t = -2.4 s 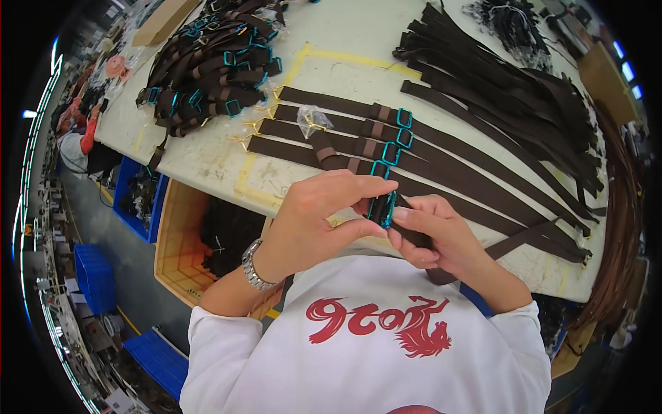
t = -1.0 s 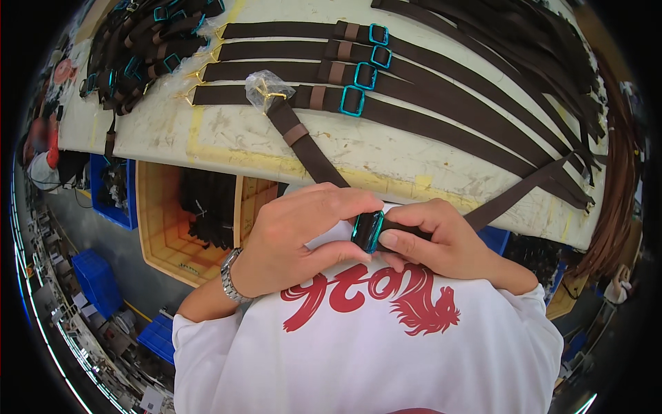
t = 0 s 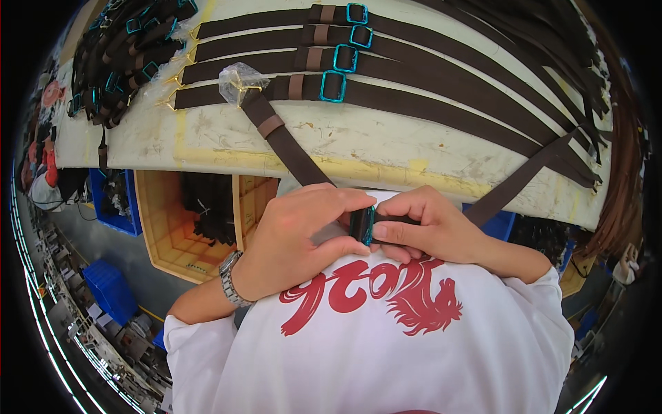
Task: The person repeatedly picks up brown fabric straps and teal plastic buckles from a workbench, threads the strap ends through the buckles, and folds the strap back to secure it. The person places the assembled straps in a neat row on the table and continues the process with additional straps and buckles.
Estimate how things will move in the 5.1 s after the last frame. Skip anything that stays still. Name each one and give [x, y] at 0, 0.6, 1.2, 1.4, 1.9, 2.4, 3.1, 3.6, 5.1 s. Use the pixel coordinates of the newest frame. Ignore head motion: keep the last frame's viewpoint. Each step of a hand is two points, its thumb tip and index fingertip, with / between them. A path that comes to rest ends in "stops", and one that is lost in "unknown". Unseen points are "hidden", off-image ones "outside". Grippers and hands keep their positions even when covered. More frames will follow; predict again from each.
short brown strap with teal buckle and gold clasp: [316, 178] [314, 138] [320, 125] [320, 125] [303, 121] [309, 127] [353, 130] [356, 146] [382, 210]
long brown fabric strap: [491, 204] [499, 195] [501, 182] [499, 181] [494, 178] [498, 197] [526, 187] [492, 146] [474, 184]
left hand: [358, 250]/[368, 201] [353, 217]/[360, 167] [340, 169]/[343, 147] [341, 168]/[346, 148] [340, 174]/[333, 159] [372, 182]/[338, 177] [360, 145]/[357, 122] [308, 200]/[299, 188] [313, 220]/[297, 224]
right hand: [377, 230]/[378, 247] [371, 195]/[363, 149] [368, 163]/[372, 136] [366, 160]/[371, 137] [364, 175]/[361, 154] [382, 163]/[386, 152] [384, 154]/[376, 115] [347, 179]/[331, 125] [357, 221]/[338, 211]

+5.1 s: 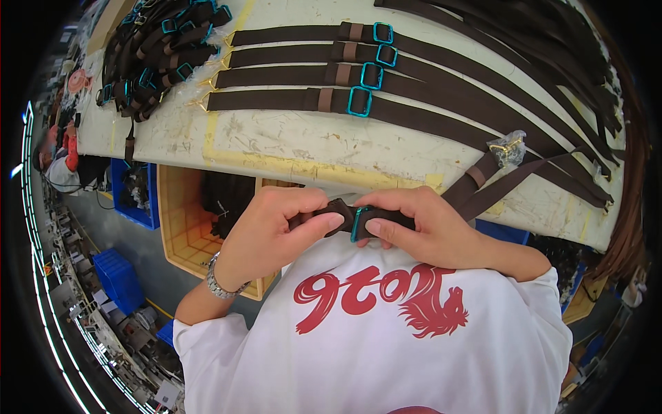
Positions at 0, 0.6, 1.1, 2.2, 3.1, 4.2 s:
short brown strap with teal buckle and gold clasp: [398, 219] [399, 229] [400, 222] [394, 223] [398, 233] [405, 236]
left hand: [333, 225]/[318, 228] [343, 233]/[340, 251] [352, 242]/[352, 239] [351, 233]/[347, 245] [352, 234]/[348, 249] [366, 262]/[379, 251]
right hand: [374, 228]/[357, 218] [377, 237]/[359, 222] [379, 234]/[371, 211] [374, 251]/[363, 200] [380, 259]/[365, 215] [380, 275]/[364, 247]

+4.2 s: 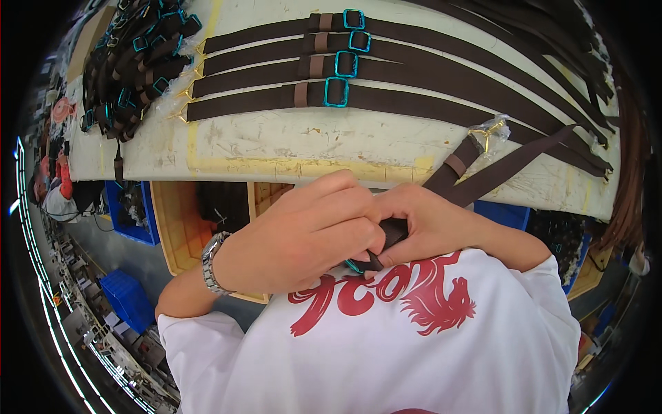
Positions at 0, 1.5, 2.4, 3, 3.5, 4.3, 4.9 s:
short brown strap with teal buckle and gold clasp: [398, 226] [399, 123] [405, 135] [405, 141] [399, 144] [388, 136] [387, 136]
long brown fabric strap: [486, 181] [477, 177] [501, 157] [500, 156] [498, 156] [488, 152] [480, 154]
left hand: [360, 256]/[370, 244] [378, 141]/[384, 135] [370, 128]/[372, 122] [386, 143]/[381, 147] [382, 163]/[378, 158] [375, 160]/[361, 160] [381, 143]/[363, 144]
right hand: [377, 268]/[357, 241] [441, 103]/[437, 52] [416, 94]/[389, 76] [391, 120]/[387, 128] [404, 86]/[382, 112] [387, 106]/[369, 146] [393, 110]/[363, 130]

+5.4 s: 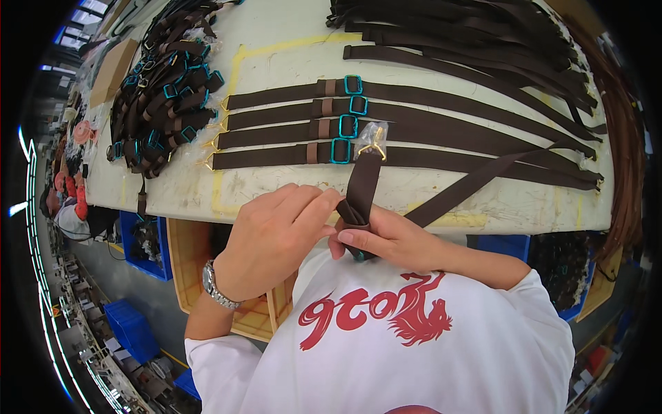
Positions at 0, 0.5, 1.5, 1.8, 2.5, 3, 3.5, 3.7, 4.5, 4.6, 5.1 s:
short brown strap with teal buckle and gold clasp: [356, 210] [340, 227] [335, 265] [344, 270] [349, 274] [347, 260] [371, 273] [366, 274] [362, 287] [356, 262] [269, 188]
long brown fabric strap: [450, 199] [441, 190] [446, 181] [453, 196] [456, 196] [473, 188] [484, 198] [490, 199] [467, 194] [470, 185] [466, 182]
left hand: [330, 231]/[331, 204] [323, 231]/[310, 236] [286, 240]/[265, 250] [291, 264]/[275, 253] [344, 286]/[346, 267] [341, 260]/[344, 254] [379, 299]/[380, 252] [380, 298]/[374, 261] [359, 295]/[350, 288] [323, 260]/[314, 260] [213, 173]/[200, 188]
right hand: [343, 232]/[334, 229] [343, 259]/[338, 245] [391, 275]/[403, 268] [385, 282]/[398, 268] [377, 276]/[387, 270] [385, 272]/[392, 276] [377, 273]/[397, 291] [393, 275]/[411, 298] [380, 302]/[377, 292] [394, 280]/[397, 274] [605, 163]/[606, 170]

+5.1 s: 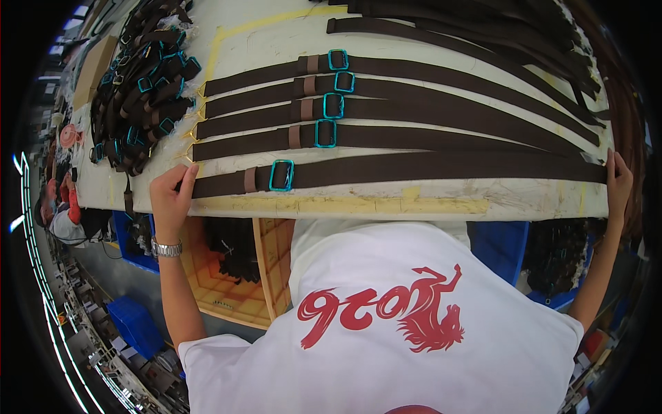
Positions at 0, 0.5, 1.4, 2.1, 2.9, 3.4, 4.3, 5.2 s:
short brown strap with teal buckle and gold clasp: [246, 181] [275, 161] [282, 167] [267, 143] stops
long brown fabric strap: [465, 166] [471, 167] [471, 170] [487, 146] stops
long brown fabric strap: [486, 55] [486, 55] [486, 55] [498, 51] [490, 166] [503, 210] [527, 182] [504, 176]
short brown strap with teal buckle and gold clasp: hidden hidden hidden hidden hidden hidden [185, 124] [316, 173]
left hand: [194, 166]/[182, 182] [212, 146]/[205, 150] [247, 150]/[242, 112] [318, 164]/[319, 133] [352, 190]/[351, 127] [251, 136]/[269, 131] [204, 131]/[204, 138] [336, 189]/[331, 125]
right hand: [610, 151]/[610, 158] [595, 164]/[599, 163] [582, 142]/[587, 129] [448, 36]/[445, 23] [418, 153]/[417, 162] [373, 204]/[360, 215] [341, 126]/[325, 158] [348, 157]/[352, 153]

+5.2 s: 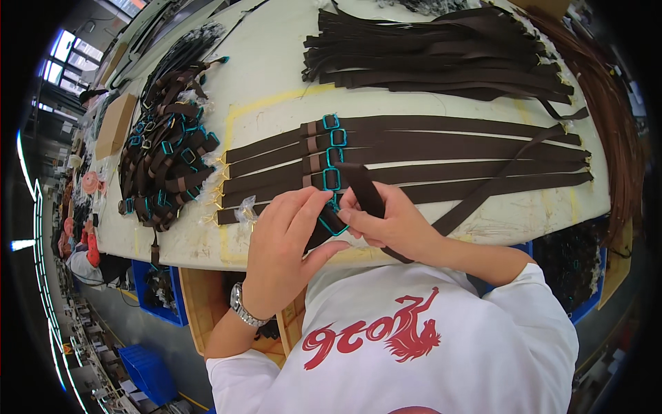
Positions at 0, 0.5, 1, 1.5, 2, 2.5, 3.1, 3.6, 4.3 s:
long brown fabric strap: [463, 210] [483, 217] [479, 226] [465, 235] [467, 236] [471, 240] [485, 240] [486, 231] [490, 235]
short brown strap with teal buckle and gold clasp: [319, 230] [315, 232] [313, 247] [312, 268] [322, 284] [310, 283] [316, 282] [321, 273] [342, 273]
left hand: [335, 241]/[326, 193] [333, 245]/[337, 201] [342, 259]/[347, 219] [352, 287]/[353, 244] [368, 320]/[371, 281] [360, 319]/[362, 277] [336, 306]/[332, 268] [324, 288]/[333, 256] [354, 302]/[360, 263]
right hand: [341, 216]/[345, 213] [380, 197]/[360, 218] [366, 236]/[360, 259] [364, 261]/[367, 286] [378, 306]/[388, 317] [372, 298]/[384, 313] [360, 293]/[364, 311] [371, 290]/[374, 306] [382, 289]/[381, 304]

